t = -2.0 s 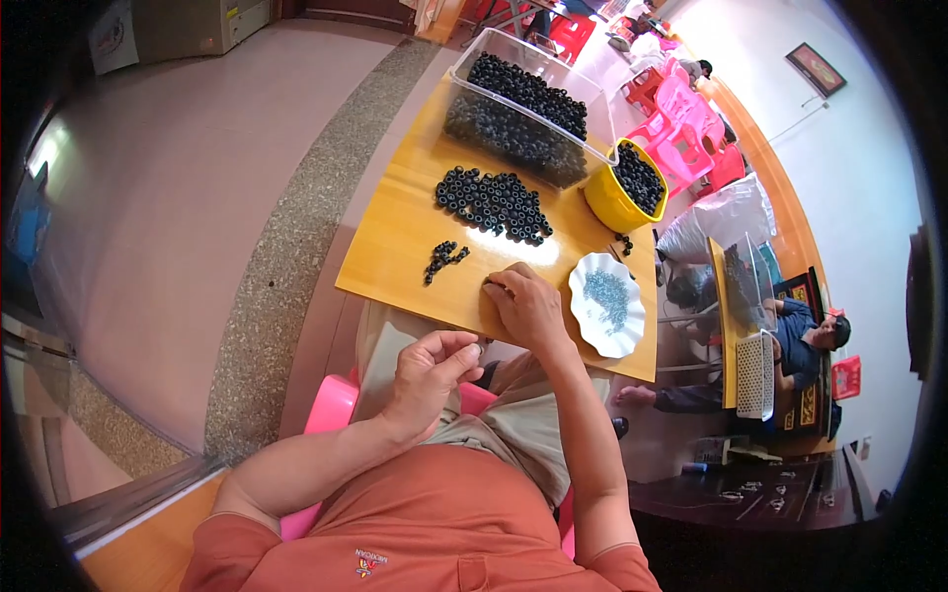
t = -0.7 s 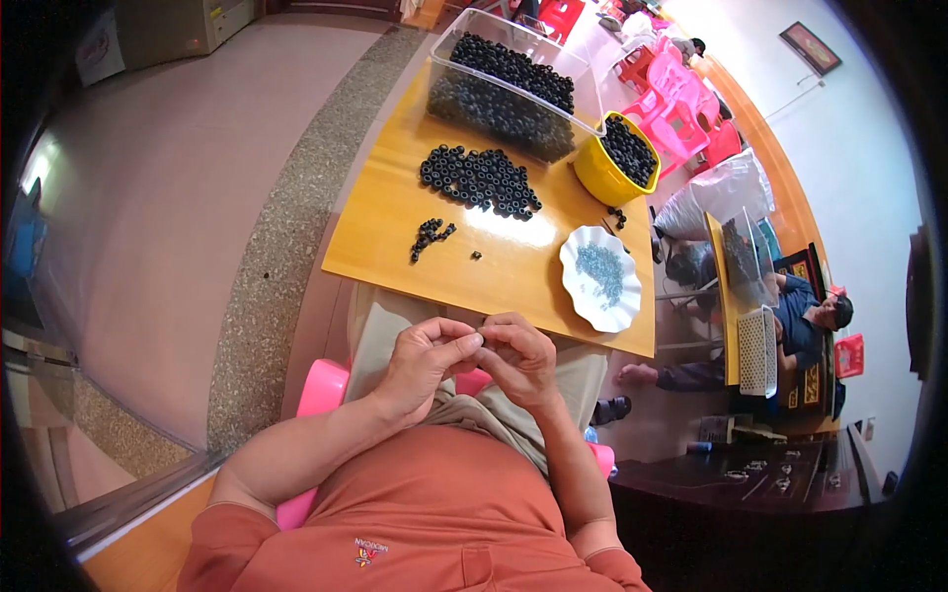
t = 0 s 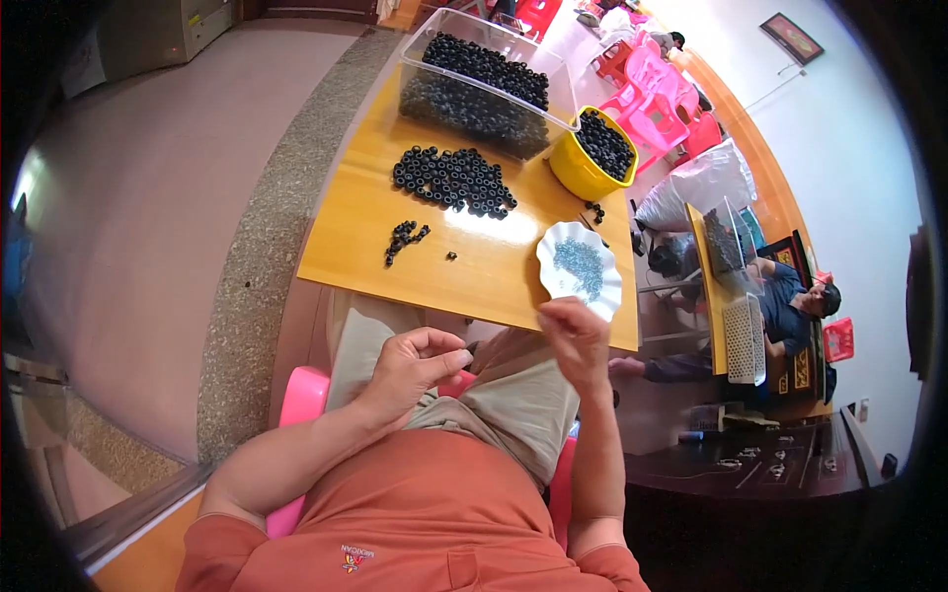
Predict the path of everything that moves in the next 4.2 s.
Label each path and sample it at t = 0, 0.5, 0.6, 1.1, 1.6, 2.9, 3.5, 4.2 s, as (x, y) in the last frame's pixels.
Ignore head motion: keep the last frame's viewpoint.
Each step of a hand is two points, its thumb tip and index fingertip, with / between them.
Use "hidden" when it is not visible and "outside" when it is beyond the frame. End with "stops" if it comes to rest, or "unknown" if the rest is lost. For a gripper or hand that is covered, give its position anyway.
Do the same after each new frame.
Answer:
black plastic ring: (471, 349) (472, 351) (472, 351) (471, 350) (474, 352) (479, 362) (480, 366) (484, 374)
tiny translucent blue piece: hidden hidden hidden hidden (572, 298) (482, 362) hidden hidden
left hand: (463, 356)/(461, 348) (465, 361)/(461, 354) (465, 361)/(462, 354) (465, 361)/(462, 356) (468, 361)/(463, 356) (472, 367)/(473, 364) (472, 368)/(474, 364) (478, 376)/(480, 375)
right hand: (540, 323)/(541, 313) (568, 283)/(565, 279) (567, 282)/(564, 280) (570, 287)/(565, 279) (574, 289)/(575, 282) (487, 362)/(481, 356) (489, 372)/(485, 364) (488, 384)/(488, 378)

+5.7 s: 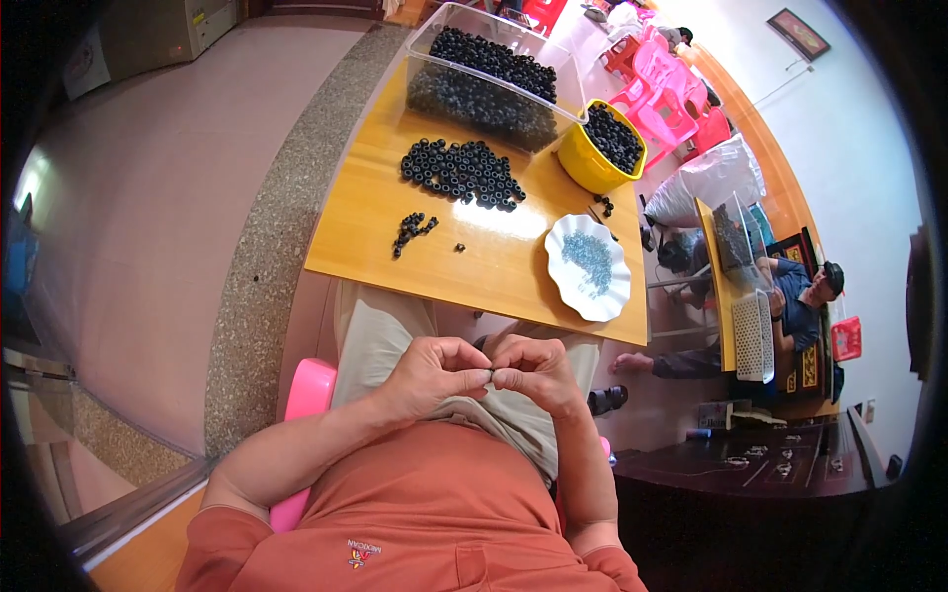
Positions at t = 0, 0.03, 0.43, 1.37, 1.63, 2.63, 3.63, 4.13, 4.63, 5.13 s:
small black plastic cap: (459, 247) (459, 247) (459, 247) (459, 247) (459, 250) (508, 297) (562, 301) (570, 309) (522, 317) hidden
black plastic ring: (490, 371) (490, 371) (481, 353) (473, 336) (475, 335) (475, 339) (476, 342) (477, 343) stops
right hand: (494, 380)/(497, 373) (494, 380)/(496, 373) (481, 370)/(483, 353) (475, 256)/(474, 241) (468, 256)/(471, 247) (503, 306)/(506, 290) (549, 312)/(558, 294) (553, 314)/(566, 302) (520, 322)/(523, 312) (489, 342)/(489, 338)

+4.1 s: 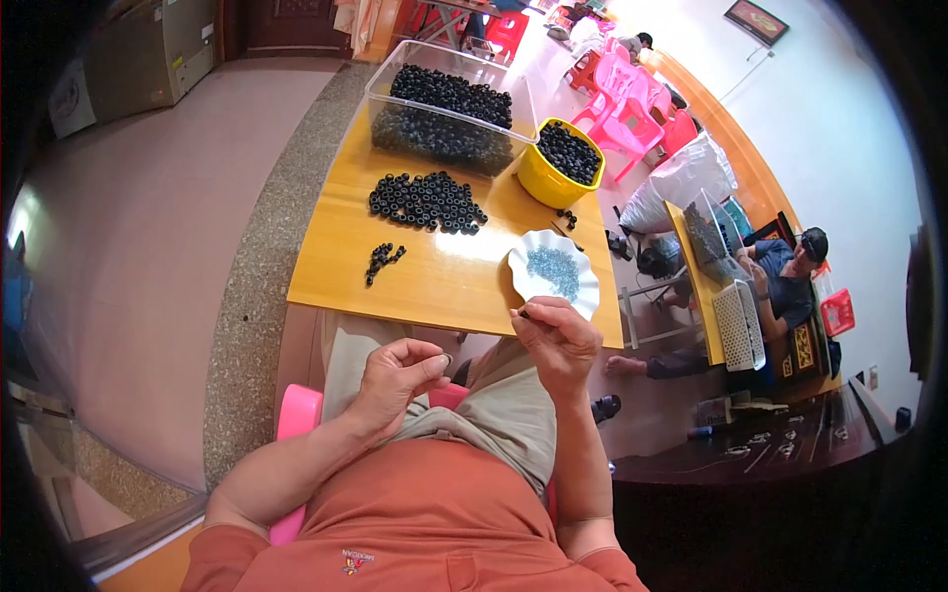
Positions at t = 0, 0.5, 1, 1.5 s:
small black plastic cap: (523, 314) (484, 328) hidden hidden
right hand: (516, 323)/(526, 310) (488, 335)/(489, 326) (460, 356)/(459, 353) (460, 361)/(460, 355)

